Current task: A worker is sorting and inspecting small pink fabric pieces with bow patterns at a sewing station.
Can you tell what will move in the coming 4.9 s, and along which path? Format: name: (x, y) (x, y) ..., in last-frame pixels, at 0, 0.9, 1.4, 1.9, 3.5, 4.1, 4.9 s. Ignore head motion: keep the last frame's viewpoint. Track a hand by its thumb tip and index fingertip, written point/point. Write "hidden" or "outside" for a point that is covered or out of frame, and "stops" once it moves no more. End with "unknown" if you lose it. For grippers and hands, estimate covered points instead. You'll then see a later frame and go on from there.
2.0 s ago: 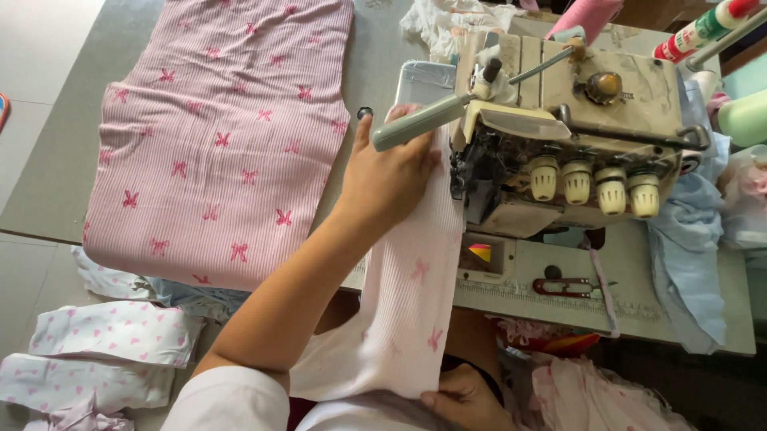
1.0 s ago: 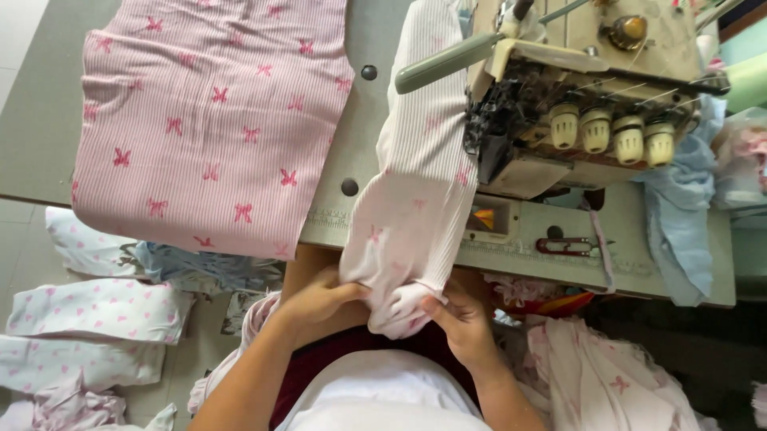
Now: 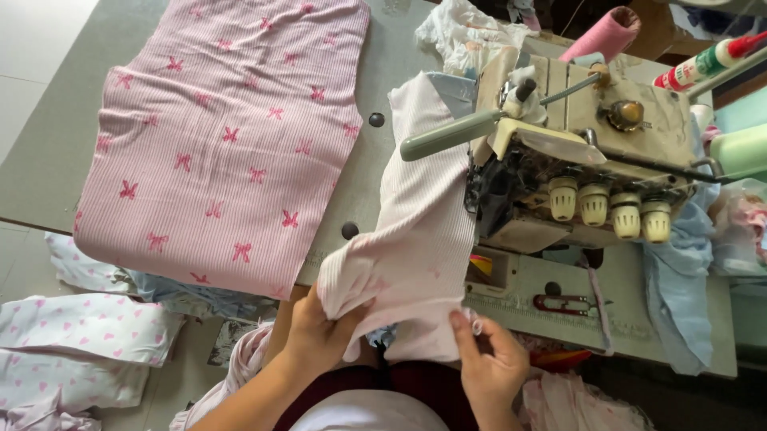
pale pink bow-print ribbed pants: (407, 233) (417, 231) (406, 293) (422, 318) (418, 222) (425, 184) (418, 253)
left hand: (363, 305)/(346, 267) (356, 384)/(351, 374) (326, 405)/(329, 385) outside (436, 272)/(438, 244) (422, 149)/(433, 106) (368, 270)/(344, 254)
right hand: (456, 323)/(463, 318) outside/(396, 416) outside outside (430, 424)/(416, 409) (464, 279)/(465, 254) (587, 259)/(571, 266)

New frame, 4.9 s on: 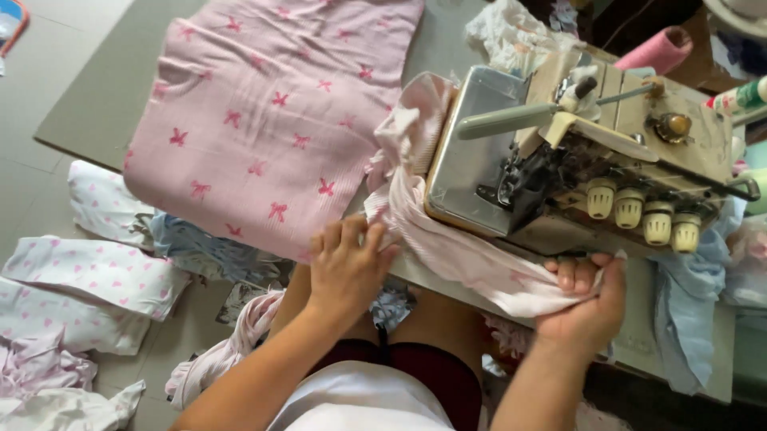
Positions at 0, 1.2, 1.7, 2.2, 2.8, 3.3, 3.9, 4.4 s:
pale pink bow-print ribbed pants: (443, 239) outside outside hidden hidden hidden hidden hidden
pink bow-print ribbed pants panels: (234, 341) (262, 315) (277, 360) (384, 354) (427, 325) (394, 331) (353, 221) (377, 227)
left hand: (398, 247)/(377, 228) (258, 281)/(263, 280) (249, 358)/(256, 355) (265, 301)/(262, 296) (360, 402)/(344, 383) (392, 385)/(411, 332) (469, 218)/(476, 213) (454, 208)/(463, 170)

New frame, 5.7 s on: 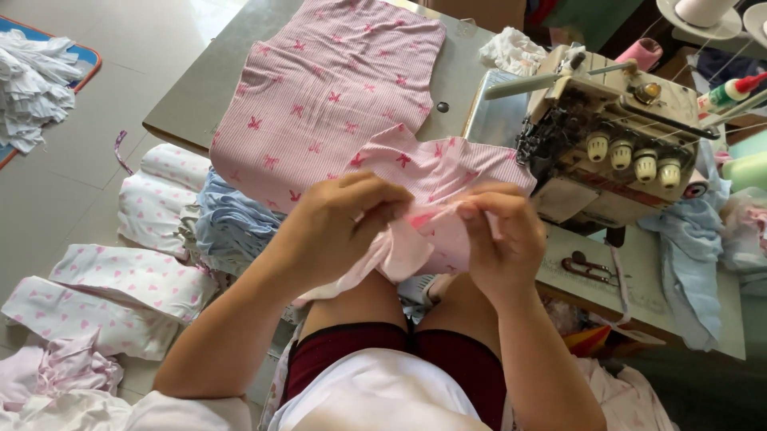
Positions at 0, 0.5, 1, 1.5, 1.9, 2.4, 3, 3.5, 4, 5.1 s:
pink bow-print ribbed pants panels: (413, 215) (418, 223) (411, 225) (397, 212) (435, 201) (456, 204) (453, 190) (455, 196) (439, 198) (430, 148)
left hand: (396, 202)/(405, 202) (414, 222)/(424, 210) (376, 215)/(380, 175) (378, 50)/(353, 31) (526, 159)/(533, 161) (530, 150)/(528, 147) (523, 135)/(518, 138) (517, 118)/(518, 102) (473, 277)/(477, 257) (486, 138)/(509, 124)
right hand: (463, 209)/(466, 208) (417, 256)/(415, 226) (421, 284)/(440, 287) (538, 201)/(524, 199) (483, 228)/(485, 218) (491, 251)/(481, 257) (499, 247)/(495, 254) (498, 226)/(501, 230) (490, 269)/(488, 269) (516, 173)/(519, 162)

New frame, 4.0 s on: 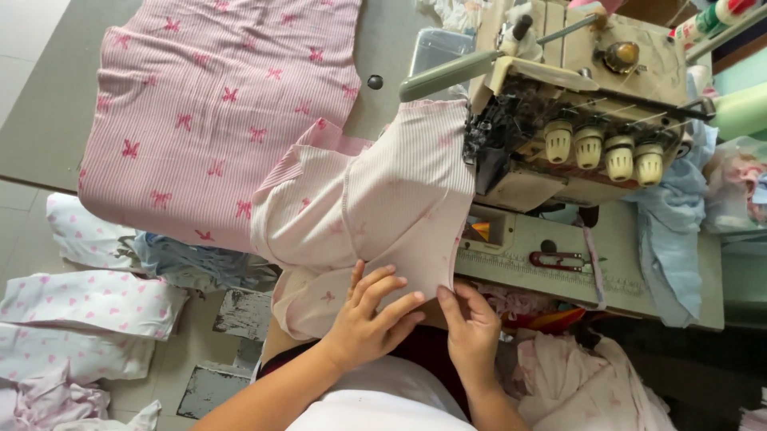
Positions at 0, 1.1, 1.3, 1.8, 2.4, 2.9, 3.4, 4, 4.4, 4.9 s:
pink bow-print ribbed pants panels: (372, 215) (346, 161) (349, 170) (377, 264) (411, 380) (333, 220) (316, 227) (348, 215) (364, 215) (378, 197)
left hand: (421, 315)/(421, 295) (415, 139)/(443, 114) (409, 231)/(411, 210) (402, 214)/(412, 218) (478, 362)/(538, 386) outside (427, 214)/(445, 210) (455, 151)/(452, 150) (463, 138)/(456, 140) (455, 74)/(459, 75)
right hand: (443, 292)/(442, 289) (456, 183)/(461, 164) (446, 209)/(430, 210) (366, 408)/(358, 384) (426, 398)/(419, 356) (550, 298)/(557, 250) (427, 240)/(458, 195) (427, 258)/(426, 252) (459, 261)/(452, 274) (466, 217)/(460, 237)

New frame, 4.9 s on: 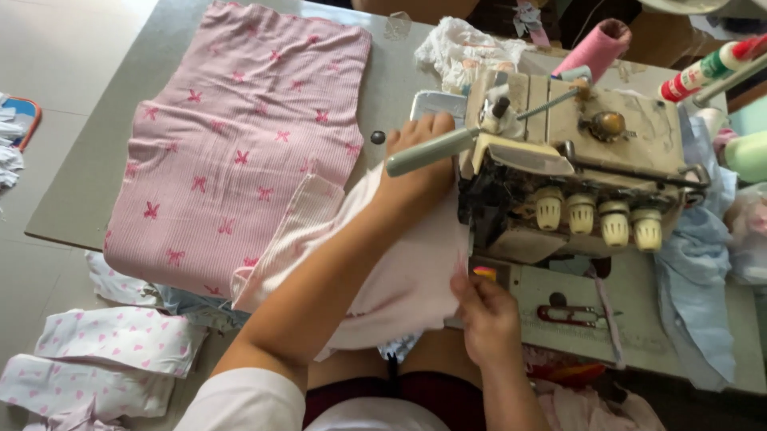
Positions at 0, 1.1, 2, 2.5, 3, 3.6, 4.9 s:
pink bow-print ribbed pants panels: (372, 257) (363, 232) (373, 317) outside outside outside outside
left hand: (444, 140)/(449, 140) (427, 316)/(450, 308) (439, 358)/(434, 311) outside outside outside unknown
right hand: (461, 277)/(457, 295) (463, 300)/(454, 289) (490, 297)/(472, 288) outside outside/(396, 422) (385, 327)/(387, 322) outside

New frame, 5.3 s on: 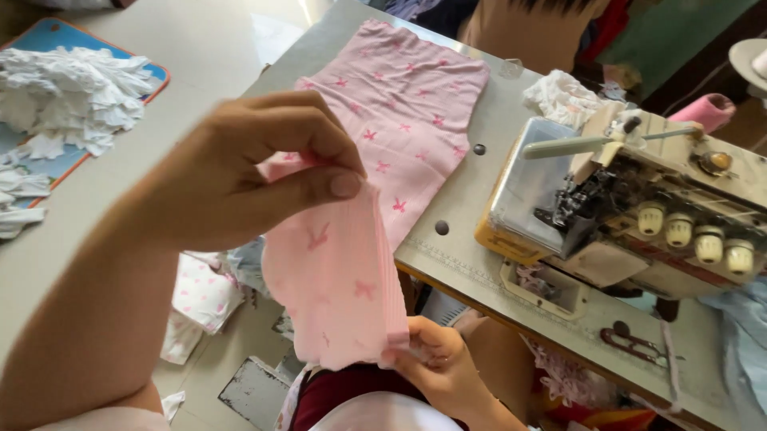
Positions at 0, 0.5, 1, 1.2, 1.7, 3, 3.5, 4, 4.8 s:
pink bow-print ribbed pants panels: (342, 281) (459, 305) (508, 317) (506, 312) (524, 278) (497, 253) (498, 252) (495, 252) (521, 213)
left hand: (356, 190)/(355, 187) (520, 188)/(515, 194) (553, 236)/(548, 233) (539, 223)/(555, 216) (548, 223)/(559, 198) (436, 324)/(436, 319) (425, 336)/(429, 325) (426, 342)/(431, 326) (518, 178)/(514, 147)
right hand: (385, 354)/(385, 345) (478, 371)/(473, 360) unknown

